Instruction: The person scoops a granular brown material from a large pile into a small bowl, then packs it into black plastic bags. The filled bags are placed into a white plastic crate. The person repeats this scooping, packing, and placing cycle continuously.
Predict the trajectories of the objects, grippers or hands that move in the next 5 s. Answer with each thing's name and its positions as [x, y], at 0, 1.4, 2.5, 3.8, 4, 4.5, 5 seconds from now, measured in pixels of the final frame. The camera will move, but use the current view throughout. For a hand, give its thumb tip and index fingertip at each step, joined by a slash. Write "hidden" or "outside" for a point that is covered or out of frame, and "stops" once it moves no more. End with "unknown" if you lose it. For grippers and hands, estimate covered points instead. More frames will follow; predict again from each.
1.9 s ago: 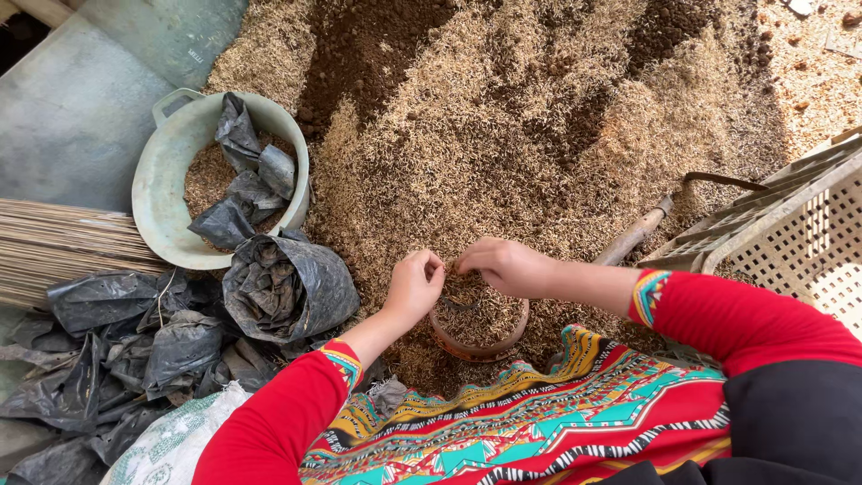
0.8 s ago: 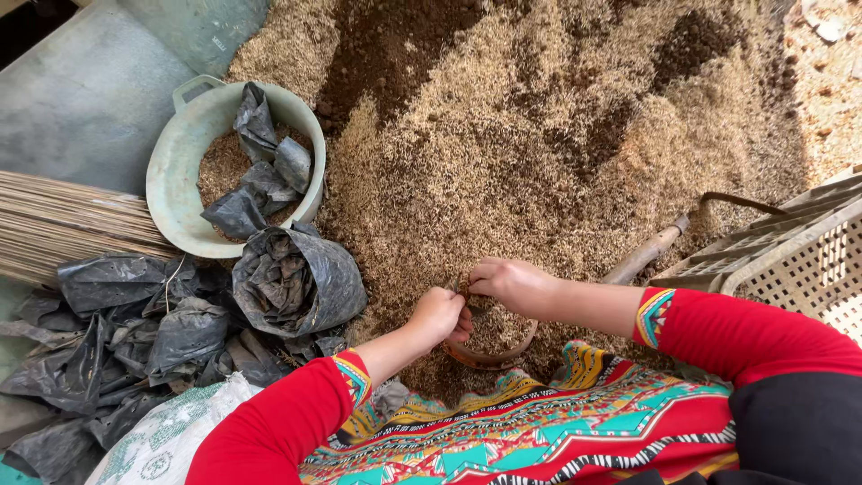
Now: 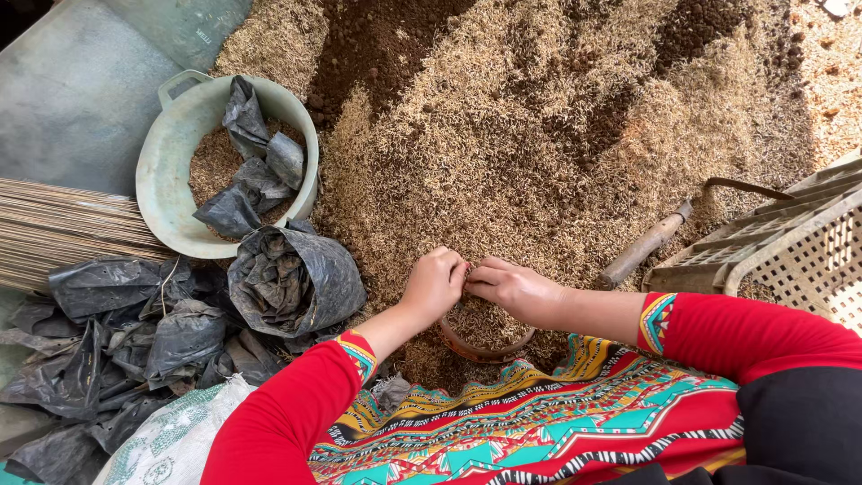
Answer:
small black plastic planting bag: [467, 296] [479, 309] [480, 303] outside outside [813, 356] [799, 368]
left hand: [465, 265]/[461, 268] [459, 325]/[475, 302] [461, 291]/[443, 276] [543, 251]/[531, 242] [547, 262]/[536, 251] [569, 293]/[566, 290] [570, 289]/[569, 288]
right hand: [500, 301]/[471, 289] [507, 303]/[481, 294] [463, 275]/[456, 265] outside outside [828, 343]/[822, 340] [811, 341]/[798, 326]

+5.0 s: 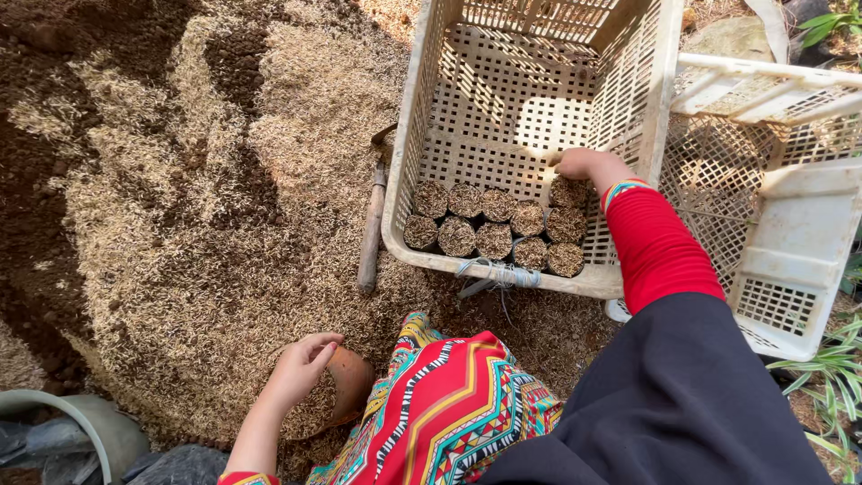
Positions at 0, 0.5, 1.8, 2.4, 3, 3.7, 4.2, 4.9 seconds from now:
small black plastic planting bag: hidden hidden hidden [142, 459] [187, 427] [195, 412] [219, 408] [220, 415]
left hand: [334, 346]/[342, 337] [316, 356]/[326, 347] outside [98, 483]/[110, 482] [175, 424]/[185, 429] [175, 432]/[161, 435] [208, 436]/[180, 428] [212, 437]/[212, 416]
right hand: [554, 171]/[543, 164] [558, 209]/[562, 185] [274, 443]/[266, 442] [168, 465]/[155, 444] [168, 422]/[157, 427] [215, 400]/[204, 382] [234, 399]/[229, 383] [175, 257]/[173, 229]

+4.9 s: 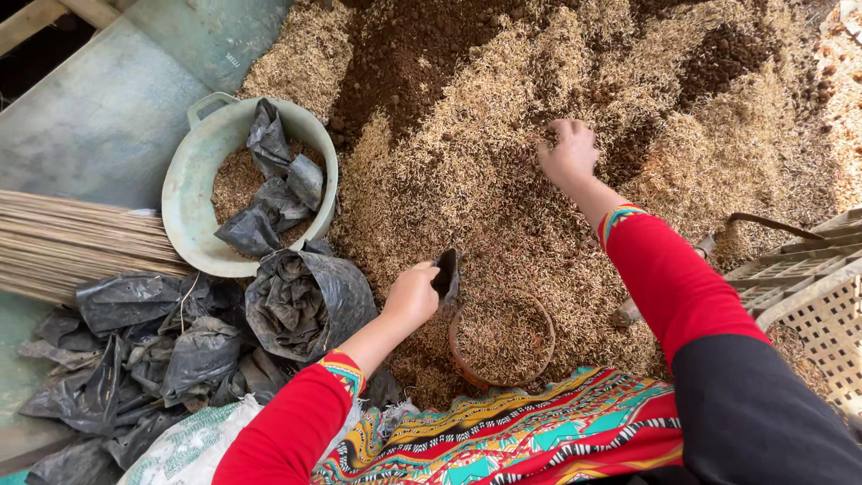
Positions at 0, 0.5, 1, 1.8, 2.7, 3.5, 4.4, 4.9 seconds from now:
small black plastic planting bag: [446, 276] [451, 278] [462, 285] [466, 289] [488, 316] [485, 304] [487, 313] [491, 308]
left hand: [429, 285]/[438, 271] [432, 280]/[446, 264] [439, 284]/[453, 265] [443, 287]/[458, 269] [466, 311]/[484, 297] [468, 305]/[481, 284] [466, 310]/[483, 293] [472, 302]/[487, 282]
right hand: [535, 144]/[550, 124] [518, 264]/[493, 239] [487, 212]/[497, 220] [490, 217]/[507, 223] [508, 215]/[526, 208] [491, 261]/[482, 250] [497, 278]/[508, 250] [499, 256]/[488, 250]

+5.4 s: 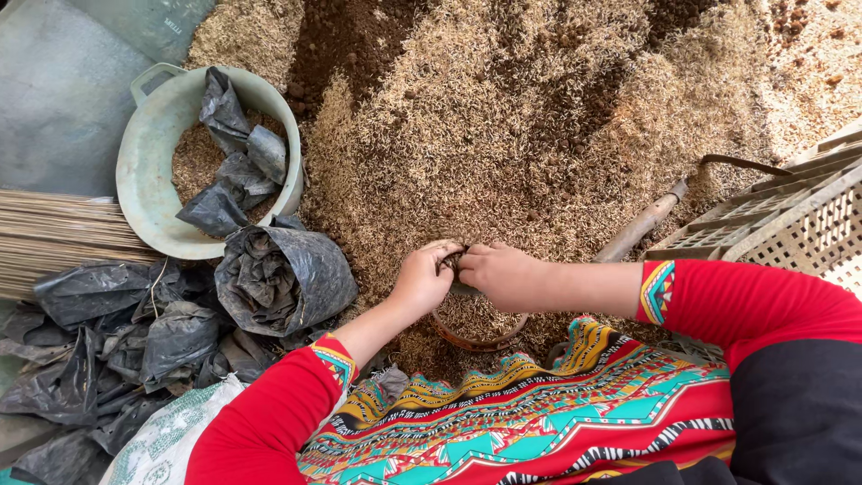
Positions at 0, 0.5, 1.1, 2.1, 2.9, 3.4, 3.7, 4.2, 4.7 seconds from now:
small black plastic planting bag: [461, 273] [478, 277] [470, 279] [473, 276] stops
right hand: [488, 283]/[468, 277] [464, 238]/[470, 206] [466, 265]/[453, 248] [475, 246]/[478, 223] [473, 256]/[457, 247] [461, 233]/[472, 231] [481, 213]/[486, 226] [467, 228]/[475, 236] [478, 216]/[484, 202]

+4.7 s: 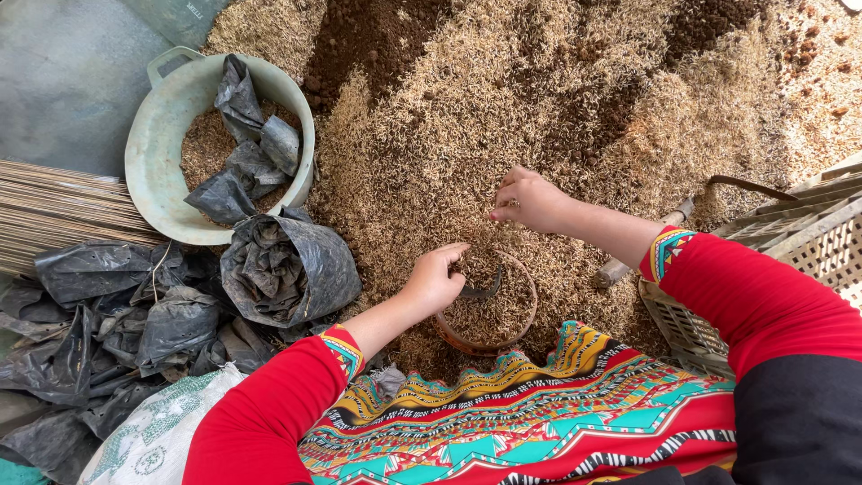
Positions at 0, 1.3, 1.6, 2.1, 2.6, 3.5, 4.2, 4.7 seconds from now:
small black plastic planting bag: [478, 273] [485, 278] [487, 280] [481, 275] [474, 286] [473, 293] [475, 302] [476, 289]
left hand: [456, 276]/[470, 245] [460, 282]/[475, 254] [468, 276]/[486, 246] [460, 276]/[475, 253] [458, 271]/[478, 250] [460, 298]/[464, 318] [460, 297]/[472, 313] [458, 284]/[456, 299]
right hand: [486, 217]/[493, 204] [525, 211]/[543, 183] [470, 243]/[468, 215] [486, 248]/[470, 238] [490, 288]/[473, 279] [486, 287]/[469, 270] [495, 299]/[470, 287] [507, 256]/[488, 252]

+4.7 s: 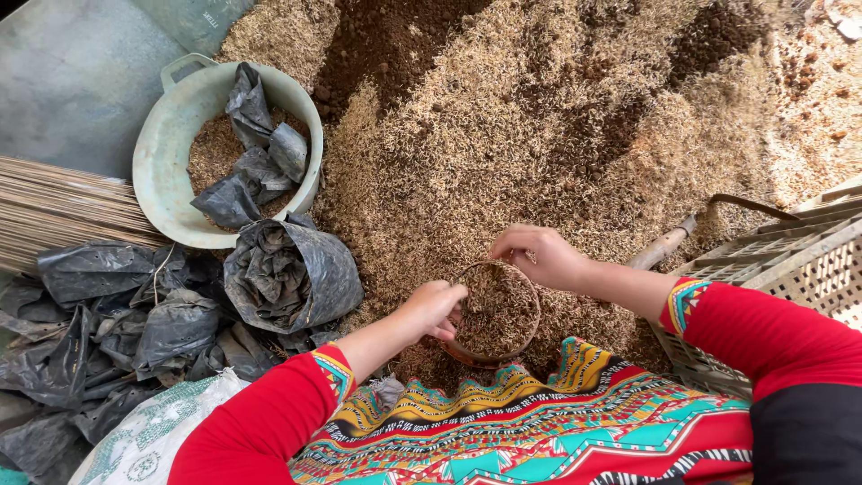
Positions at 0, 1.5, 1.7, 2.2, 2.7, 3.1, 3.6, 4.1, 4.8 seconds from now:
left hand: [460, 289]/[458, 305] [464, 299]/[474, 315] [468, 298]/[472, 321] [465, 301]/[474, 320] [465, 275]/[444, 290] [467, 285]/[447, 306] [463, 297]/[467, 316] [474, 305]/[471, 330] [470, 313]/[479, 327]
right hand: [510, 263]/[492, 259] [498, 308]/[482, 306] [493, 287]/[471, 283] [497, 297]/[471, 294] [531, 265]/[496, 248] [524, 258]/[511, 250] [501, 300]/[472, 287] [497, 294]/[482, 286] [494, 290]/[473, 278]

